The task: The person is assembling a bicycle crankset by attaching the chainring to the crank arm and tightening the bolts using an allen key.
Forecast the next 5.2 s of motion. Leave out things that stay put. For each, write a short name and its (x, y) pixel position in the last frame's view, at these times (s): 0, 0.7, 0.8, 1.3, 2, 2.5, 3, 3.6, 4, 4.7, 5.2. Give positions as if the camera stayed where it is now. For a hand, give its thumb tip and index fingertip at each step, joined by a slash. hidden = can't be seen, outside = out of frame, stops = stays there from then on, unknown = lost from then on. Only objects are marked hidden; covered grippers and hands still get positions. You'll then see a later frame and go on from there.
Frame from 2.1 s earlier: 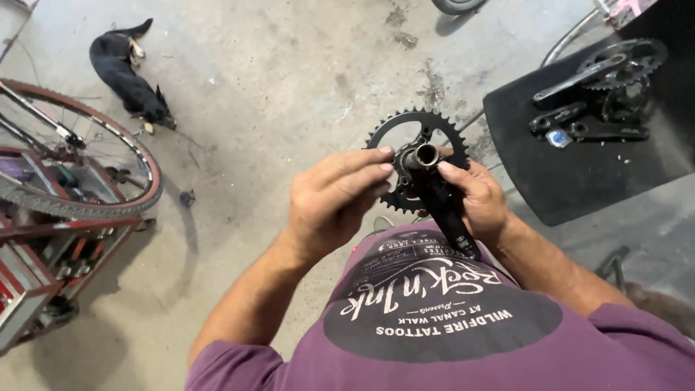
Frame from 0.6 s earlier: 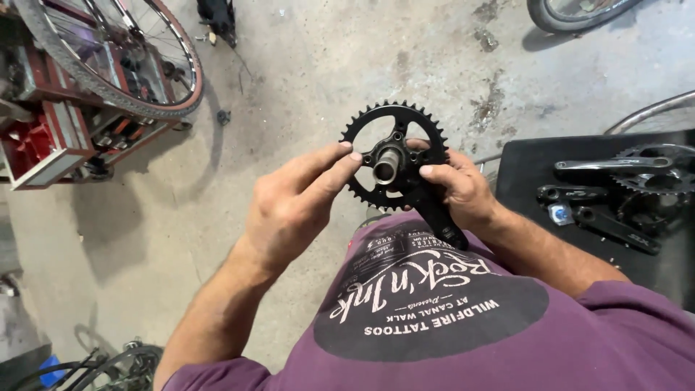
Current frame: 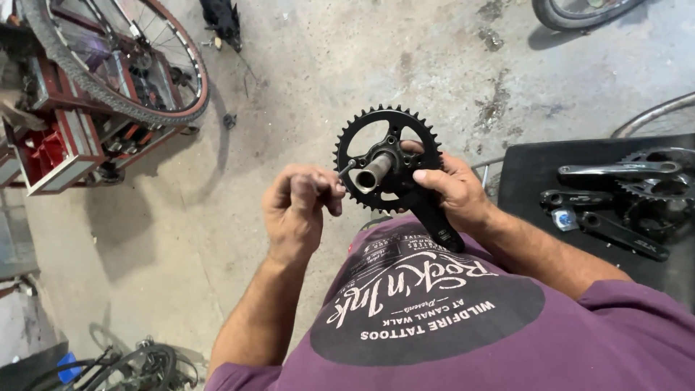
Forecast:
black crankset with single chainring and spindle: (393, 165) (371, 162) (358, 165) (273, 192) (256, 223) (266, 239) (437, 228) (567, 345) (527, 358) (488, 250) (291, 246)
silver allen key: (344, 172) (320, 163) (303, 164) hidden hidden (195, 245) (340, 238) hidden hidden (440, 152) (251, 228)
left hand: (301, 179)/(324, 185) (319, 201)/(321, 178) (281, 194)/(296, 168) (203, 205)/(213, 204) (181, 209)/(197, 204) (190, 253)/(209, 252) (329, 205)/(340, 218) (560, 241)/(566, 239) (594, 248)/(589, 241) (452, 171)/(454, 154) (269, 238)/(273, 229)
right hand: (415, 175)/(404, 149) (387, 174)/(375, 142) (373, 173)/(361, 144) (276, 200)/(274, 179) (264, 229)/(266, 219) (269, 245)/(273, 233) (448, 238)/(443, 219) (577, 364)/(580, 353) (527, 375)/(530, 362) (495, 269)/(499, 242) (301, 238)/(296, 235)

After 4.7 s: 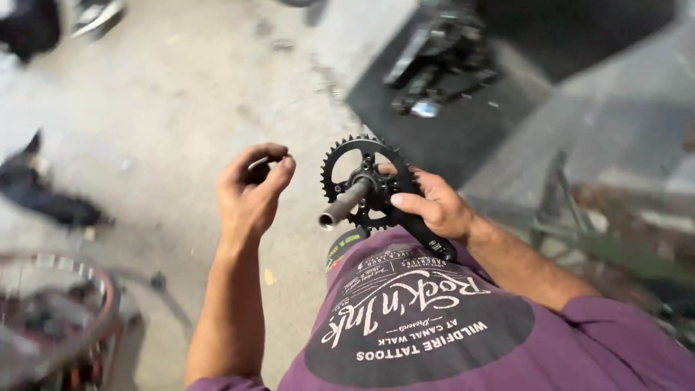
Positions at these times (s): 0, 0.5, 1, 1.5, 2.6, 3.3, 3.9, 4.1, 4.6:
black crankset with single chainring and spindle: (374, 191) (241, 343) (218, 356) (243, 329) (253, 363) (244, 362) (248, 371) (239, 379) (257, 342)
silver allen key: (269, 161) (181, 369) hidden hidden outside hidden hidden hidden hidden
left hand: (291, 165)/(283, 152) (203, 360)/(197, 350) (204, 351)/(202, 343) (218, 321)/(211, 317) outside outside outside outside outside
right hand: (390, 198)/(375, 178) (241, 328)/(237, 330) (217, 348)/(217, 350) (243, 320)/(242, 323) (238, 350)/(245, 357) (233, 355)/(239, 358) (232, 360)/(236, 363) (225, 366)/(233, 371) (245, 336)/(246, 337)

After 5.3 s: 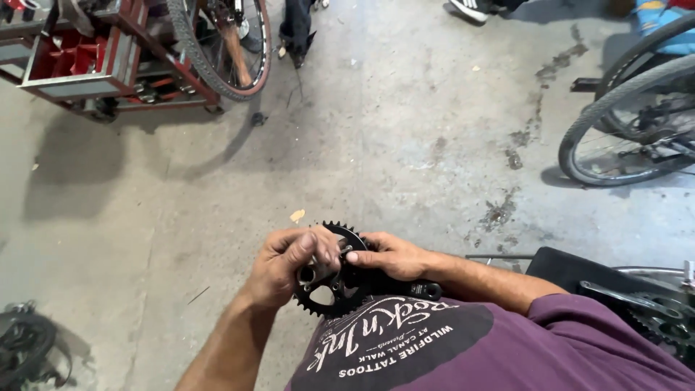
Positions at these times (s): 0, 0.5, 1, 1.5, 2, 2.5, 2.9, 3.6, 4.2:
black crankset with single chainring and spindle: (345, 276) (322, 269) (320, 286) (271, 295) (332, 281) (383, 296) (386, 294) (374, 301) (385, 299)
silver allen key: (341, 251) (314, 257) (288, 262) (261, 268) (325, 227) (364, 247) (367, 241) (361, 236) (374, 236)
small silver chainring bolt: (349, 248) hidden hidden hidden (337, 256) (365, 266) (387, 273) hidden hidden
left hand: (313, 233)/(331, 259) (279, 248)/(276, 245) (250, 269)/(254, 262) (280, 265)/(246, 221) (330, 238)/(327, 213) (355, 244)/(347, 232) (356, 246)/(345, 232) (363, 260)/(356, 253) (381, 234)/(363, 215)
right hand: (336, 270)/(337, 275) (327, 258)/(323, 255) (318, 274)/(312, 265) (281, 275)/(280, 269) (349, 228)/(337, 194) (340, 228)/(337, 222) (351, 227)/(356, 227) (366, 255)/(367, 249) (383, 260)/(382, 260)

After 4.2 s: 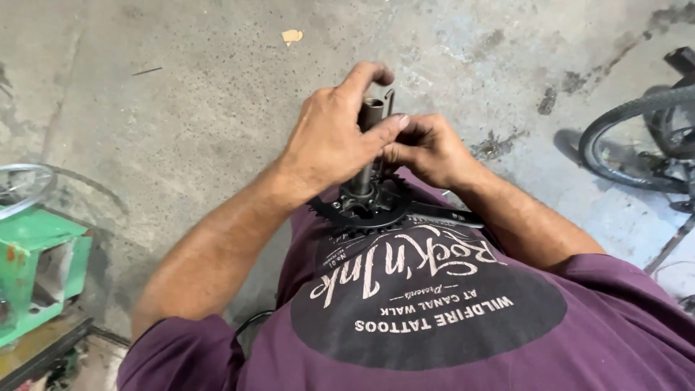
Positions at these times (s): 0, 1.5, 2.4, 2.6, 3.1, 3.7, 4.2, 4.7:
black crankset with single chainring and spindle: (363, 200) (373, 169) (264, 129) (252, 121) (261, 88) (276, 63) (385, 70) (442, 56)
silver allen key: (388, 119) (394, 81) (309, 53) (264, 42) (180, 24) (270, 42) (415, 46) (435, 45)
small silver chainring bolt: hidden hidden hidden hidden hidden (283, 29) (438, 53) (485, 54)
left hand: (401, 124)/(392, 85) (408, 76)/(404, 37) (298, 48)/(320, 28) (261, 42)/(283, 16) (196, 50)/outside (227, 87)/(254, 70) (372, 52)/(404, 39) (388, 33)/(406, 2)
right hand: (379, 152)/(378, 150) (380, 123)/(373, 103) (280, 88)/(296, 81) (297, 91)/(294, 88) (269, 105)/(279, 72) (284, 94)/(285, 32) (384, 98)/(399, 42) (429, 90)/(453, 32)

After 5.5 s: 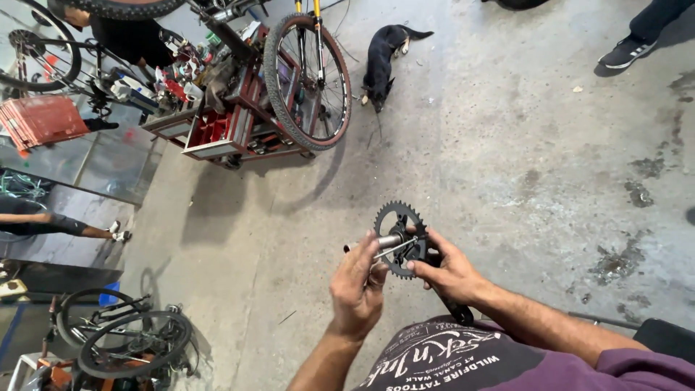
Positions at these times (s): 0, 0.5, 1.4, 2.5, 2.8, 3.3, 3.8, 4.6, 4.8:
black crankset with single chainring and spindle: (404, 243) (371, 247) (304, 259) (361, 235) (378, 246) (402, 245) (395, 245) (399, 242) (409, 246)
silver allen key: (393, 249) (352, 263) (273, 281) (330, 260) (359, 272) (379, 266) (380, 269) (336, 200) (370, 163)
small silver chainring bolt: (416, 239) (371, 252) (290, 271) (350, 247) (382, 256) (407, 251) (405, 252) (418, 235) (423, 255)
left hand: (386, 267)/(374, 243) (335, 284)/(335, 259) (254, 298)/(258, 290) (318, 280)/(312, 263) (333, 285)/(347, 278) (359, 289)/(371, 276) (352, 294)/(356, 285) (320, 237)/(337, 240) (355, 203)/(370, 213)
right hand: (408, 266)/(406, 228) (373, 269)/(374, 231) (309, 282)/(306, 255) (365, 263)/(362, 227) (385, 272)/(382, 240) (412, 272)/(408, 240) (401, 268)/(399, 239) (411, 257)/(407, 225) (416, 265)/(416, 237)

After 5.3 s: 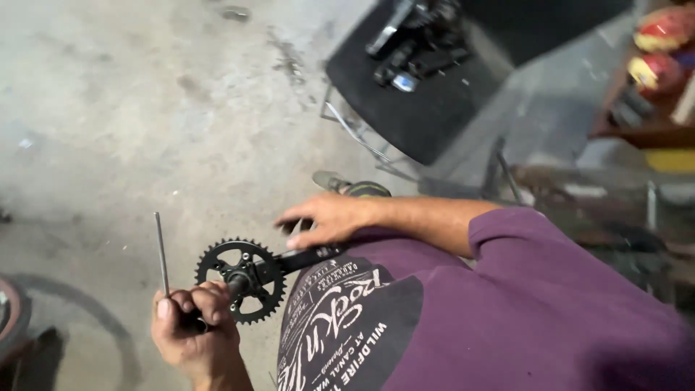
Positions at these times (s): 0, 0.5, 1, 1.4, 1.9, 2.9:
black crankset with single chainring and spindle: (245, 279) (299, 230) (331, 151) (317, 172) (314, 181) (262, 338)
silver allen key: (162, 258) (228, 188) (285, 118) (276, 130) (270, 154) (145, 348)
small silver chainring bolt: (257, 260) hidden hidden hidden (318, 165) (247, 320)
left hand: (167, 305)/(187, 311) (227, 233)/(253, 234) (289, 156)/(305, 174) (276, 172)/(308, 198) (278, 191)/(295, 201) (192, 390)/(218, 381)
right hand: (289, 243)/(273, 223) (445, 99)/(452, 90) (446, 104)/(453, 91) (428, 85)/(438, 78) (427, 91)/(431, 78) (419, 78)/(424, 73)

